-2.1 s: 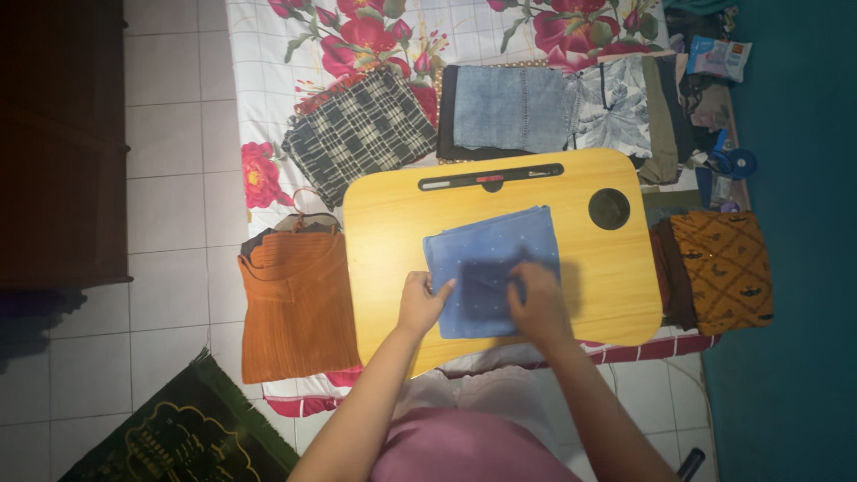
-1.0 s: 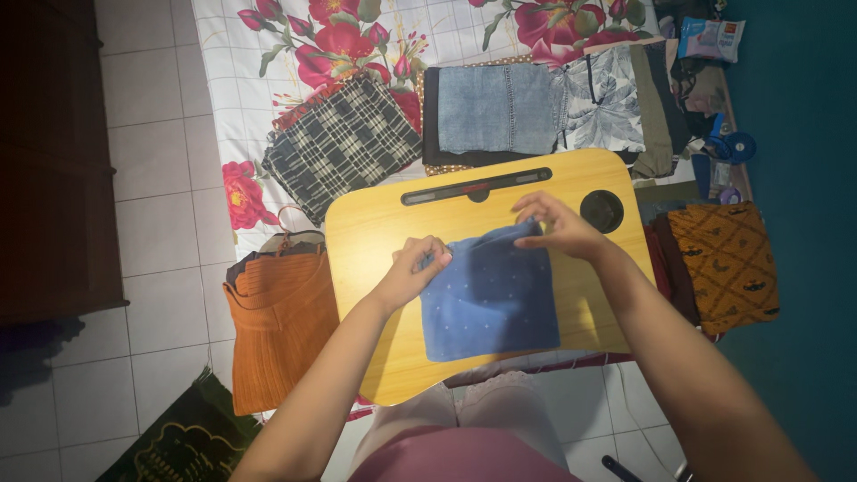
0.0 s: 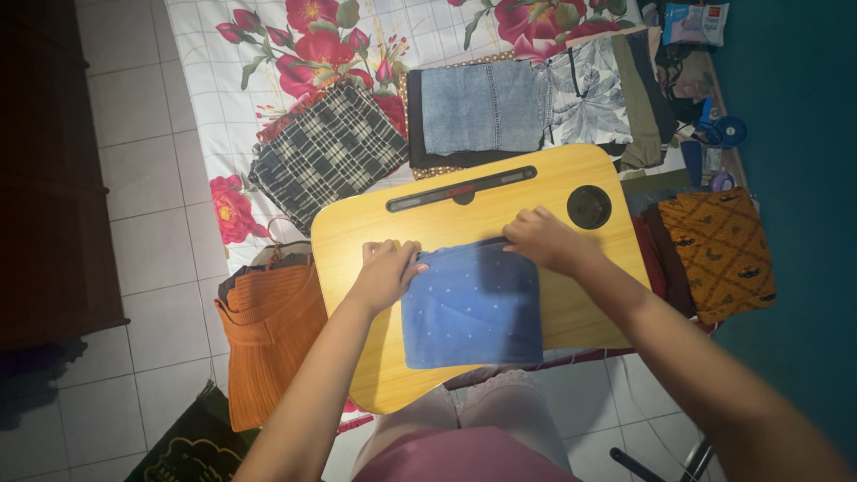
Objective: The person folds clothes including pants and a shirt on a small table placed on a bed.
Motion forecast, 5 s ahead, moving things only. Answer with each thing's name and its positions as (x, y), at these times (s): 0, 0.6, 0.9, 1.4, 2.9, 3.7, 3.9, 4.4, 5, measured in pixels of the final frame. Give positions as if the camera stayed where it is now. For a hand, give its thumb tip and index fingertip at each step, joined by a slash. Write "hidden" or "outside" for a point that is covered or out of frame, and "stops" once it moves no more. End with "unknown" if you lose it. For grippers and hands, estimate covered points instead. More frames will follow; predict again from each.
blue dotted denim pants: (471, 305) (469, 299) (476, 290) (456, 270) (646, 260) (686, 263) (687, 262) (731, 266) (640, 298)
orange patterned folded cloth: (718, 254) (718, 254) (718, 254) (718, 254) (718, 254) (709, 256) (743, 264) outside (736, 260)
left hand: (424, 267)/(415, 258) (430, 276)/(400, 282) (437, 288)/(425, 257) (367, 344)/(377, 317) (643, 266)/(612, 243) (662, 274)/(633, 251) (664, 271)/(633, 247) (699, 263)/(682, 256) (634, 281)/(627, 280)
right hand: (506, 252)/(513, 241) (499, 244)/(527, 252) (522, 256)/(529, 248) (561, 339)/(551, 325) (657, 300)/(640, 287) (713, 274)/(714, 259) (739, 283)/(742, 273) outside (784, 279)/(778, 254)

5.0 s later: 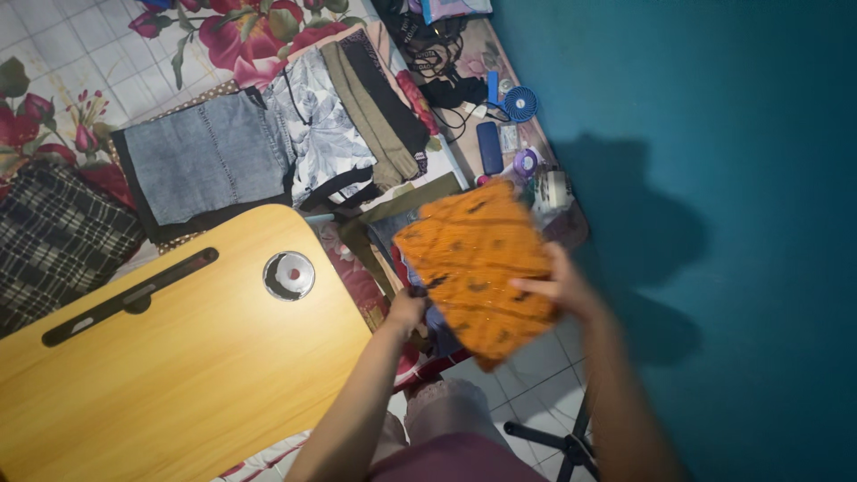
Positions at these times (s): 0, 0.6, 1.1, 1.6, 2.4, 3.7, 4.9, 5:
blue dotted denim pants: (428, 319) (415, 335) hidden hidden hidden hidden hidden hidden
orange patterned folded cloth: (479, 272) (467, 251) stops
dark plaid garment: (60, 241) (60, 241) (60, 241) (92, 233) (79, 237) (77, 348) (151, 434) (148, 446)
black and white gingham shirt: hidden hidden hidden hidden hidden outside (87, 321) (87, 321)
left hand: (428, 296)/(428, 292) (293, 308)/(293, 289) (83, 404)/(44, 385) (94, 394)/(48, 373) (113, 395)/(58, 376) (36, 446)/(85, 395) (105, 474)/(92, 471) outside/(59, 479)
right hand: (524, 285)/(533, 247) (363, 272)/(374, 239) (99, 323)/(93, 300) (119, 252)/(164, 259) (108, 240)/(123, 240) (190, 361)/(201, 347) (277, 430)/(261, 427) (274, 454)/(257, 459)

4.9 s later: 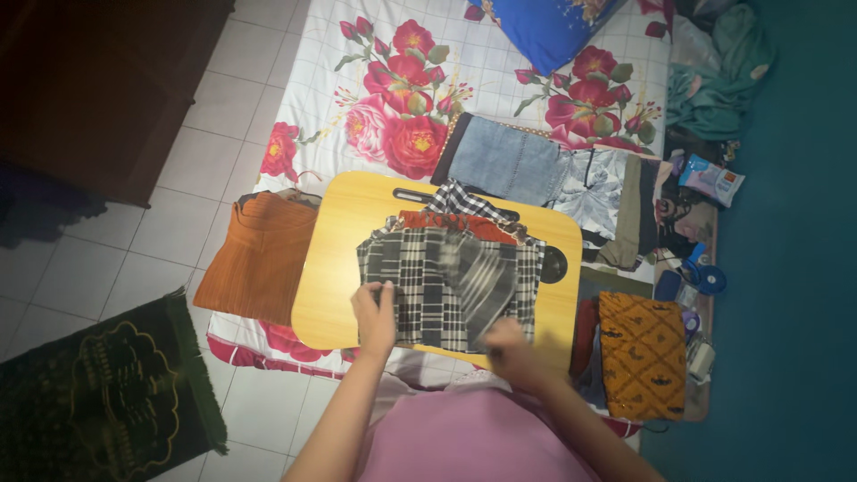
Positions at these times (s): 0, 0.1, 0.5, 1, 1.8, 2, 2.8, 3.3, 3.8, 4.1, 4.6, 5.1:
dark plaid garment: (449, 288) (451, 293) (459, 289) (466, 281) (488, 256) (548, 235) (622, 250) (551, 248) (499, 300) (548, 220) stops
red batik shorts: (453, 224) (453, 224) (453, 224) (453, 224) (453, 224) (453, 224) (405, 275) (386, 277) (448, 210) (457, 261) (457, 257) (476, 259)
left hand: (389, 288)/(374, 280) (398, 295)/(373, 269) (433, 346)/(434, 295) (415, 342)/(429, 299) (416, 256)/(428, 231) (391, 211)/(381, 173) (396, 272)/(371, 242) (376, 252)/(368, 231) (406, 300)/(419, 287) (411, 345)/(400, 327) (409, 258)/(394, 259) (407, 302)/(406, 304)
right hand: (490, 352)/(483, 341) (485, 365)/(472, 359) (536, 313)/(540, 324) (527, 311)/(515, 312) (486, 253)/(466, 230) (554, 221)/(568, 186) (636, 273)/(651, 266) (571, 292)/(579, 274) (541, 274)/(517, 282) (543, 294)/(552, 293) (500, 266)/(526, 262) (539, 280)/(543, 274)

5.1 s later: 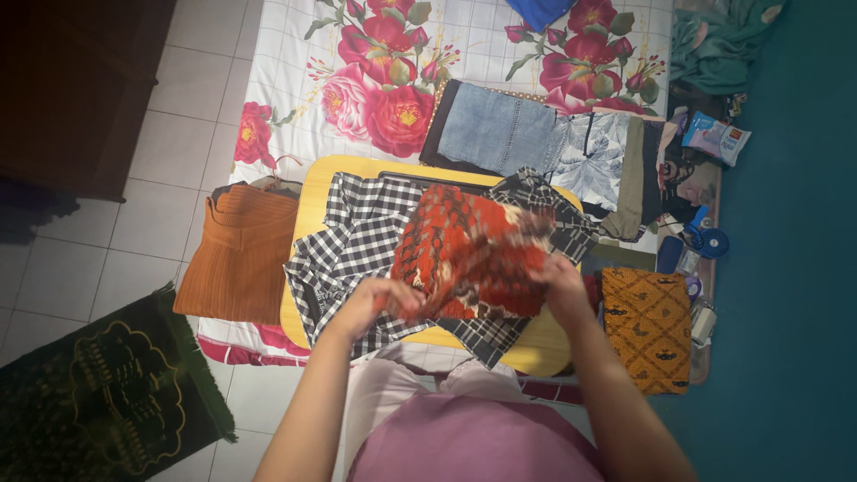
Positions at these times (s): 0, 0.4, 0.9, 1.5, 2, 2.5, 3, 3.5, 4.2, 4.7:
red batik shorts: (471, 254) (473, 333) (471, 306) (470, 264) (452, 268) (444, 271) (454, 265) (454, 265) (445, 270) (442, 264)
left hand: (401, 305)/(400, 306) (392, 351)/(395, 358) (405, 345)/(402, 347) (368, 260)/(368, 265) (364, 262)/(332, 244) (419, 222)/(408, 189) (428, 245)/(421, 215) (426, 295)/(451, 262) (403, 385)/(403, 375) (385, 298)/(372, 311)
right hand: (540, 271)/(544, 264) (556, 302)/(544, 288) (510, 266)/(517, 259) (548, 295)/(548, 291) (559, 311)/(588, 299) (537, 224)/(553, 225) (503, 244)/(511, 219) (457, 321)/(470, 293) (470, 363)/(453, 343) (465, 293)/(480, 304)

